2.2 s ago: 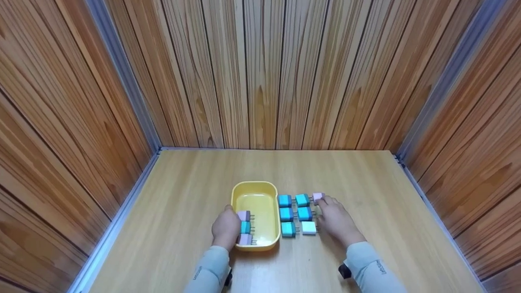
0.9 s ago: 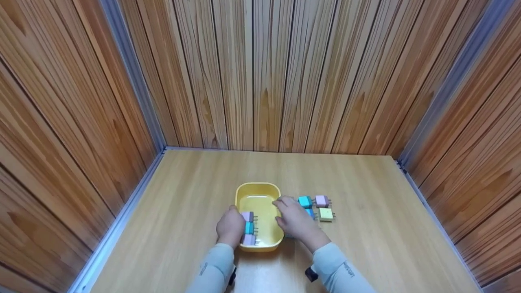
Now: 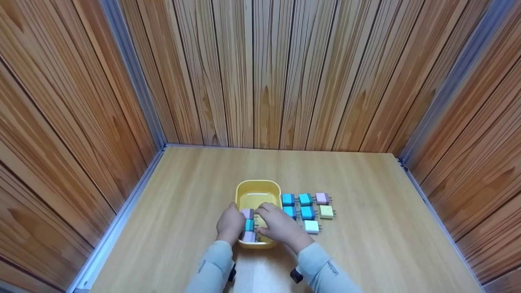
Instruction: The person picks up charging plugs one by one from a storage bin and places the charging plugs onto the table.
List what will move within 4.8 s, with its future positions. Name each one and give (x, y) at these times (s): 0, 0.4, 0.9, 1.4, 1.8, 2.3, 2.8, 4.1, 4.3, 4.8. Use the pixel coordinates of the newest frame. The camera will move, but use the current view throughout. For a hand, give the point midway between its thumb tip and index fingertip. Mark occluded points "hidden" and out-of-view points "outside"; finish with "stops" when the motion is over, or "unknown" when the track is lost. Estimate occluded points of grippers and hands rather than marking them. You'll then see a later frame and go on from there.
pink charging plug: (249, 237) (249, 237) (247, 237) (246, 237) (246, 237) (246, 237) (246, 237) (255, 231) (258, 229) (262, 227)
right hand: (259, 221) (251, 231) (251, 236) (250, 237) (251, 238) (251, 236) (251, 236) (258, 234) (261, 232) (263, 230)

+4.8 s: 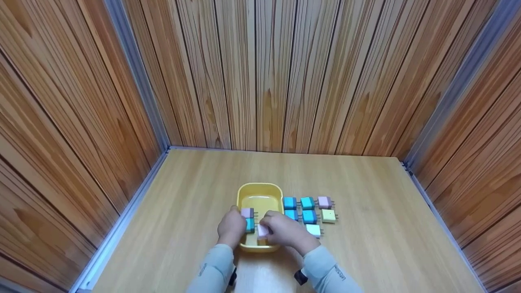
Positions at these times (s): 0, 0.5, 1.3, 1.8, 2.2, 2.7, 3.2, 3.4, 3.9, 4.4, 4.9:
pink charging plug: (263, 230) (269, 227) (280, 223) (290, 221) (298, 222) (308, 224) (317, 228) (320, 229) (327, 232) stops
right hand: (264, 233) (272, 228) (283, 223) (292, 221) (300, 222) (310, 225) (319, 227) (323, 228) (330, 230) (335, 230) (334, 229)

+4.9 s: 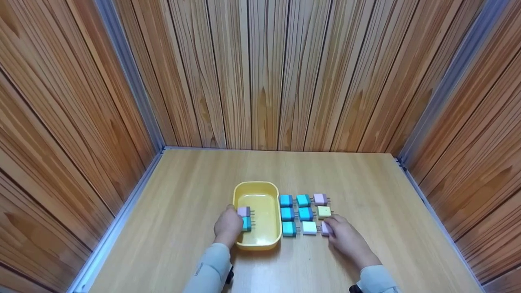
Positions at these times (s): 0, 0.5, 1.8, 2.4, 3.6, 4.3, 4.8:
right hand: (330, 226) (330, 225) (288, 211) (269, 214) (247, 221) stops

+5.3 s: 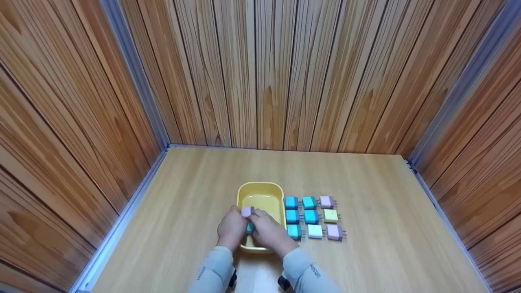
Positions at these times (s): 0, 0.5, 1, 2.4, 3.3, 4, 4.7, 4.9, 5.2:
teal charging plug: (249, 228) (251, 227) (256, 223) (280, 212) (301, 210) (316, 207) (333, 210) (337, 211) (343, 212)
right hand: (254, 221) (254, 223) (261, 222) (283, 210) (304, 209) (319, 205) (335, 208) (339, 209) (345, 210)

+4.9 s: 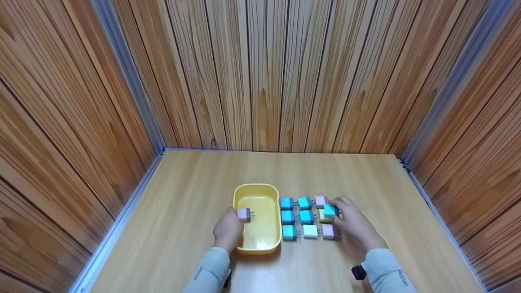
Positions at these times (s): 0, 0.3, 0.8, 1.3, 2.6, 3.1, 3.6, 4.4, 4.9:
teal charging plug: (331, 211) (337, 212) (343, 215) stops
right hand: (334, 209) (340, 210) (346, 212) (346, 214) (339, 211) (321, 210) (297, 208) (267, 211) (255, 213)

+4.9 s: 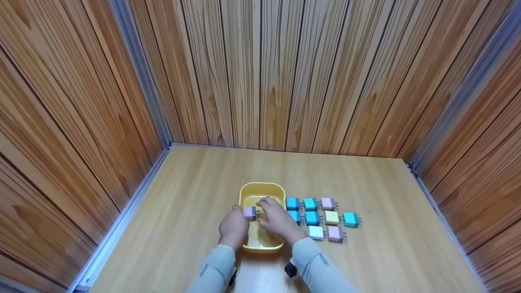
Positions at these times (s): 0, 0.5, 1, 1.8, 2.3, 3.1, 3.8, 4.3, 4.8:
pink charging plug: (250, 213) (248, 213) (247, 213) (248, 212) (254, 211) (265, 217) (283, 215) (294, 218) (306, 223)
right hand: (260, 211) (253, 212) (251, 212) (253, 211) (259, 211) (270, 216) (287, 216) (299, 219) (310, 222)

